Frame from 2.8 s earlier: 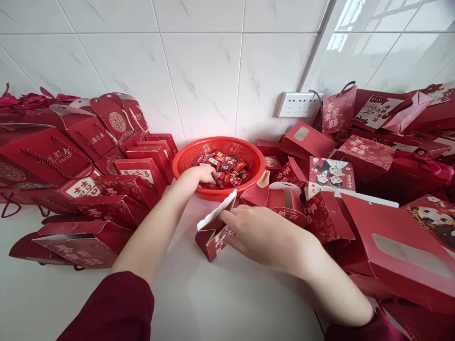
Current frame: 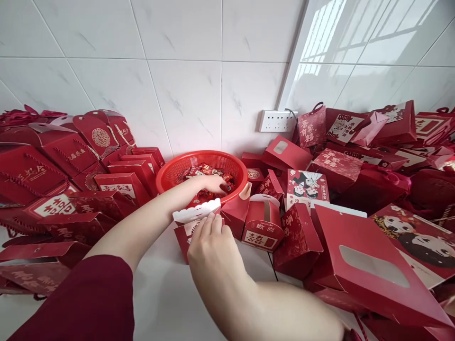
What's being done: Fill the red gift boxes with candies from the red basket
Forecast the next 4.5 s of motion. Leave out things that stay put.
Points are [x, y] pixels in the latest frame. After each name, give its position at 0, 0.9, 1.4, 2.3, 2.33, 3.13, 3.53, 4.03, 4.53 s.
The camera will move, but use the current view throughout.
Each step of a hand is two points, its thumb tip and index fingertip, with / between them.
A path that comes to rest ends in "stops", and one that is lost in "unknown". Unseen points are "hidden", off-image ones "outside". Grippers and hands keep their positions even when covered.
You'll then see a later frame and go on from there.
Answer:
red gift box with couple illustration: [191, 230] [190, 229] [186, 239] [172, 263] [173, 262] [198, 263] [205, 276] [197, 271] [190, 251]
handful of wrapped candies: hidden hidden [208, 168] [187, 221] [187, 221] [192, 266] [192, 268] [191, 271] hidden
left hand: [227, 195]/[226, 194] [222, 194]/[221, 192] [212, 173]/[212, 167] [182, 209]/[188, 213] [180, 208]/[185, 208] [195, 273]/[210, 249] [185, 282]/[198, 271] [192, 271]/[195, 264] [185, 231]/[186, 232]
right hand: [203, 240]/[205, 216] [203, 237]/[204, 216] [200, 243]/[202, 238] [190, 228]/[173, 202] [195, 226]/[176, 204] unknown

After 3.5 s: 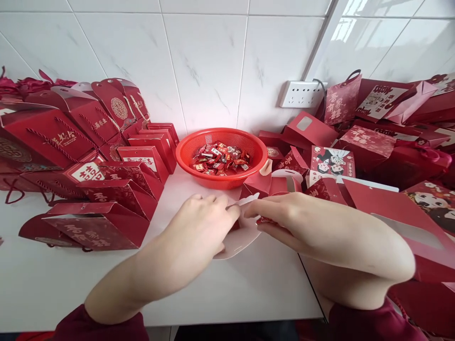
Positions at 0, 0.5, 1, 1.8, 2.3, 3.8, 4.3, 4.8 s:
red gift box with couple illustration: [240, 230] [235, 224] [220, 212] [219, 206] [219, 206] [161, 100] [148, 97] [149, 108]
left hand: [217, 237]/[231, 227] [224, 227]/[228, 221] [212, 196]/[213, 197] [211, 196]/[204, 193] [212, 194]/[205, 197] [135, 73]/[129, 78] [144, 69]/[137, 74] [154, 89]/[138, 86]
right hand: [264, 218]/[244, 225] [256, 216]/[240, 218] [228, 189]/[223, 187] [231, 189]/[239, 192] [225, 179]/[248, 194] [273, 143]/[268, 150] [281, 161]/[271, 166] [266, 162]/[262, 173]

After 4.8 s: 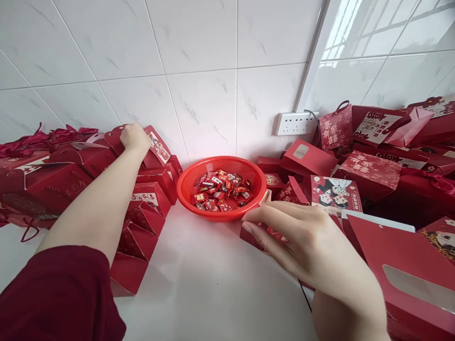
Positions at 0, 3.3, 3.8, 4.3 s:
right hand: [255, 227]/[253, 234] outside/[221, 331] outside/[213, 310] [345, 251]/[345, 234]

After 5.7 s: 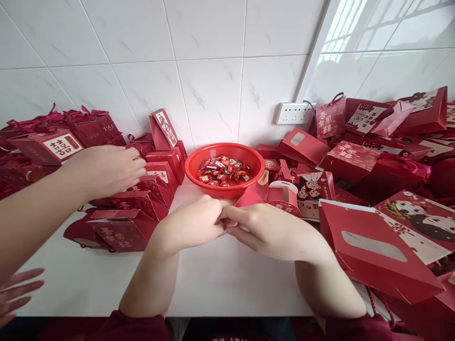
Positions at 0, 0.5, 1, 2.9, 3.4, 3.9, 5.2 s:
red floral gift box: [229, 216] [221, 227] [225, 232] [218, 223] [218, 223] [217, 220] [221, 211]
handful of wrapped candies: hidden hidden hidden [226, 196] [228, 208] [220, 192] hidden
left hand: [181, 196]/[162, 198] [221, 210]/[210, 223] [226, 213]/[215, 225] [233, 213]/[218, 212] [234, 205]/[223, 207] [218, 210]/[204, 204] [228, 181]/[222, 188]
right hand: [233, 228]/[225, 229] [240, 219]/[239, 228] [238, 238]/[236, 232] [232, 189]/[242, 201] [231, 197]/[245, 206] [228, 184]/[233, 191] [236, 205]/[234, 203]

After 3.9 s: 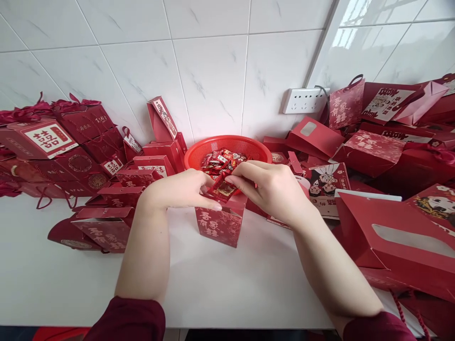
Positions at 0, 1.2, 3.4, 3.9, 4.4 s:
red floral gift box: [220, 220] [224, 209] [219, 212] [222, 210] [223, 212]
handful of wrapped candies: hidden hidden hidden [221, 148] [227, 181]
left hand: [221, 208]/[205, 201] [232, 175]/[225, 182] unknown
right hand: [233, 177]/[239, 186] [242, 203]/[239, 200] [241, 209]/[239, 206] [248, 203]/[236, 195] [246, 203]/[246, 202]

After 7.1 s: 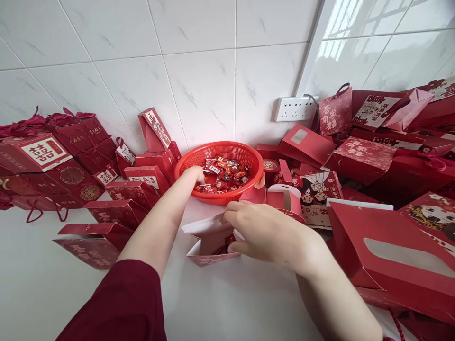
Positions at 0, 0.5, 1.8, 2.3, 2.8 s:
red floral gift box: [212, 241] [219, 233] [218, 247] [214, 225] [209, 225]
right hand: [235, 242]/[236, 233] [239, 228]/[241, 223] [232, 249]/[236, 243] [239, 203]/[222, 202] [222, 202]/[234, 216]

